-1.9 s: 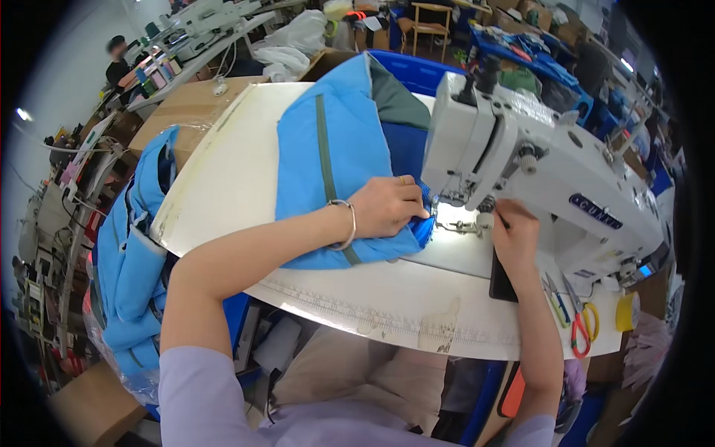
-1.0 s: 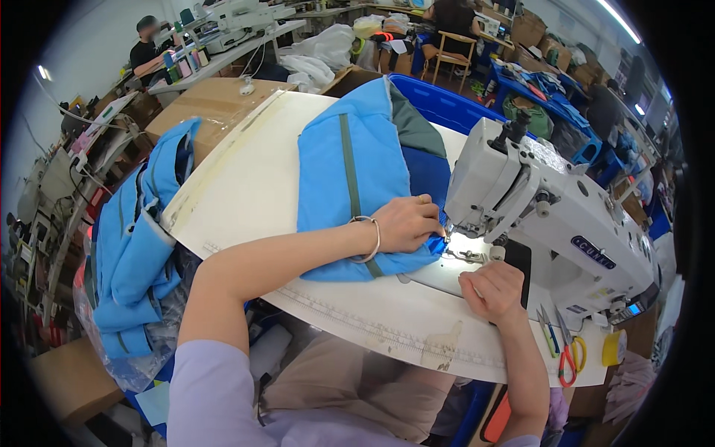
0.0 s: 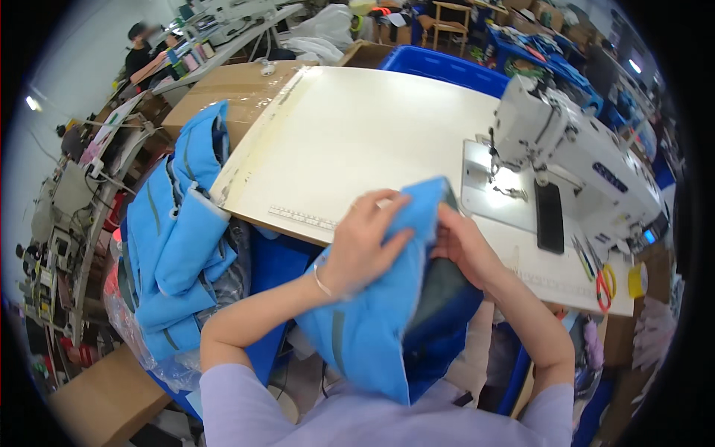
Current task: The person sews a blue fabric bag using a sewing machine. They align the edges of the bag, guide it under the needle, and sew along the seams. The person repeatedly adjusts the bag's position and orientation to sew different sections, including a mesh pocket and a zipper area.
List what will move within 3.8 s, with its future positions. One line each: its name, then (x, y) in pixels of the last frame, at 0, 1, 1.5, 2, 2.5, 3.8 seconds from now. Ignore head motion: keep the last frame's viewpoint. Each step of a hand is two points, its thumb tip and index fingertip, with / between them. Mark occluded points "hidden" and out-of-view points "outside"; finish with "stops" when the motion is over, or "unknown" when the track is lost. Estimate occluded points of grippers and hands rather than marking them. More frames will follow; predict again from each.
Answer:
light blue fabric bag with green zipper and mesh pocket: (385, 302) (397, 336) (420, 342) (417, 332) (407, 325) (399, 297)
left hand: (405, 232)/(406, 198) (405, 144)/(348, 182) (375, 210)/(319, 218) (366, 199)/(313, 213) (359, 202)/(312, 215) (378, 192)/(341, 213)
right hand: (438, 207)/(416, 221) (474, 343)/(463, 307) (518, 319)/(506, 331) (514, 314)/(503, 311) (502, 316)/(490, 313) (456, 295)/(458, 291)

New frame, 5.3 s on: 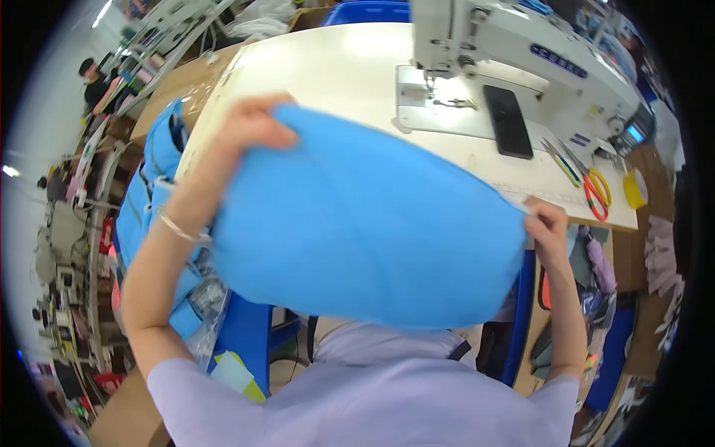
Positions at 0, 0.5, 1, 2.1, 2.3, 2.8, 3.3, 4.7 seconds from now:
light blue fabric bag with green zipper and mesh pocket: (369, 221) (326, 99) (356, 122) (358, 121) (363, 119) (367, 124) (370, 107) (370, 107)
left hand: (278, 138)/(300, 121) outside (405, 131)/(416, 107) (427, 121)/(427, 96) (435, 119)/(425, 93) (441, 121)/(438, 91) (419, 127)/(431, 107) (419, 128)/(440, 114)
right hand: (521, 222)/(522, 224) (403, 112)/(393, 122) (442, 151)/(433, 136) (438, 166)/(432, 151) (440, 161)/(434, 146) (445, 158)/(437, 140) (440, 177)/(435, 157) (442, 169)/(434, 150)

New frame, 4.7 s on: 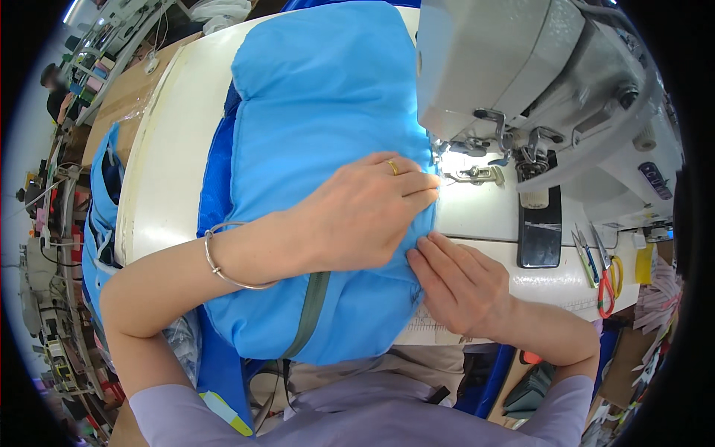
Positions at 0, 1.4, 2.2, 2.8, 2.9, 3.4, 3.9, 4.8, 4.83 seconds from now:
light blue fabric bag with green zipper and mesh pocket: (324, 173) (330, 166) (330, 175) (308, 200) (308, 203) (327, 208) (327, 208) (318, 159) (317, 161)
left hand: (401, 212)/(438, 189) (398, 173)/(421, 171) (393, 178)/(408, 182) (380, 216)/(394, 179) (379, 220)/(391, 185) (389, 253)/(401, 211) (387, 245)/(394, 203) (386, 182)/(392, 163) (380, 177)/(386, 156)
right hand: (427, 276)/(419, 253) (452, 241)/(435, 212) (453, 246)/(426, 221) (437, 259)/(415, 233) (436, 260)/(416, 235) (449, 263)/(428, 203) (448, 265)/(435, 212) (449, 200)/(429, 174) (450, 199)/(429, 173)

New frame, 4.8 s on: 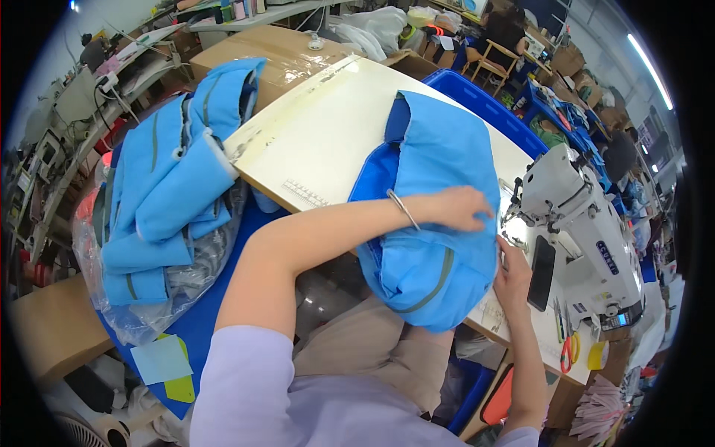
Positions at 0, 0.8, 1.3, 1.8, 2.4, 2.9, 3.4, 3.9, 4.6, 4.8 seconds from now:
light blue fabric bag with green zipper and mesh pocket: (432, 201) (436, 213) (441, 233) (448, 237) (391, 196) (482, 116) hidden hidden hidden hidden
light blue fabric bag with green zipper and mesh pocket: (151, 151) (151, 151) (151, 151) (151, 151) (151, 151) (151, 151) (149, 148) (370, 227) (382, 226) (382, 217)
left hand: (476, 226)/(481, 218) (406, 304)/(439, 297) (383, 217)/(391, 210) (394, 233)/(416, 223) (395, 241)/(405, 202) (397, 106)/(400, 84) (153, 143)/(152, 145) (433, 290)/(451, 271) (438, 244)/(440, 209) (426, 243)/(431, 214)
right hand: (499, 257)/(499, 236) (500, 260)/(500, 250) (499, 256)/(503, 234) (477, 227)/(498, 217) (451, 323)/(460, 286) (447, 325)/(448, 291) (450, 313)/(449, 282) (454, 318)/(461, 286) (394, 331)/(400, 312) (420, 314)/(428, 299)

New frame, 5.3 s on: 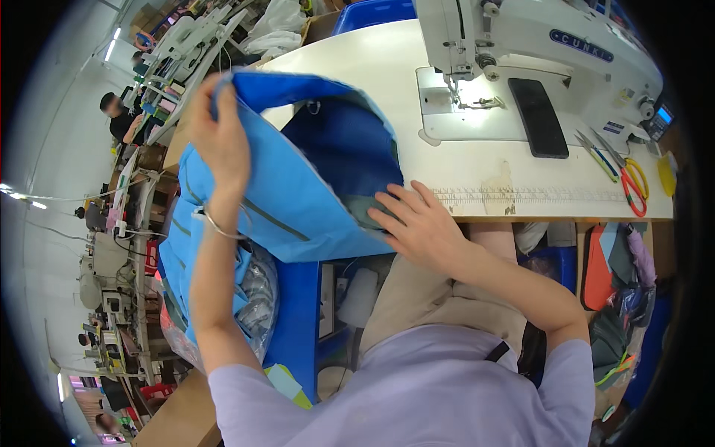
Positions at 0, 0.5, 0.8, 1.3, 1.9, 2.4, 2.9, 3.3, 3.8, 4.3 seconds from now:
light blue fabric bag with green zipper and mesh pocket: (307, 173) (354, 169) (351, 154) (382, 156) (380, 144) (385, 131) (383, 132) stops
left hand: (230, 84)/(230, 77) (389, 66)/(398, 58) (386, 109)/(392, 84) (437, 113)/(436, 95) (441, 137)/(434, 121) (444, 126)/(437, 105) (441, 119)/(441, 119) (447, 138)/(442, 149) (446, 140)/(450, 132) (417, 119)/(417, 120)
right hand: (388, 234)/(375, 209) (410, 235)/(403, 206) (422, 243)/(409, 219) (441, 250)/(432, 229) (470, 169)/(475, 157) (460, 120)/(453, 126) (457, 137)/(450, 126) (454, 151)/(454, 134) (461, 141)/(463, 131) (458, 167)/(452, 151)

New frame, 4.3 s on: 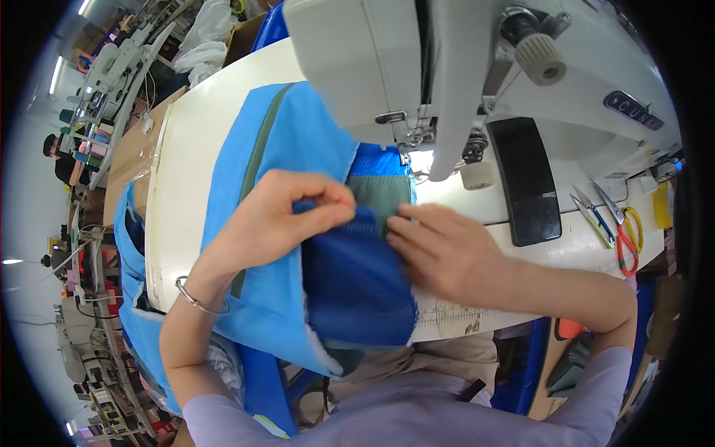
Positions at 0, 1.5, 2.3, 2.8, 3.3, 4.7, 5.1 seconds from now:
left hand: (349, 209)/(350, 206) (368, 192)/(393, 180) (371, 191)/(393, 175) (365, 189)/(390, 171) (380, 285)/(399, 258) (382, 274)/(416, 248) (385, 235)/(419, 211)
right hand: (410, 262)/(403, 241) (417, 282)/(418, 268) (435, 279)/(430, 265) (433, 275)/(431, 262) (428, 317)/(421, 297) (426, 318)/(421, 301) (429, 278)/(419, 265)

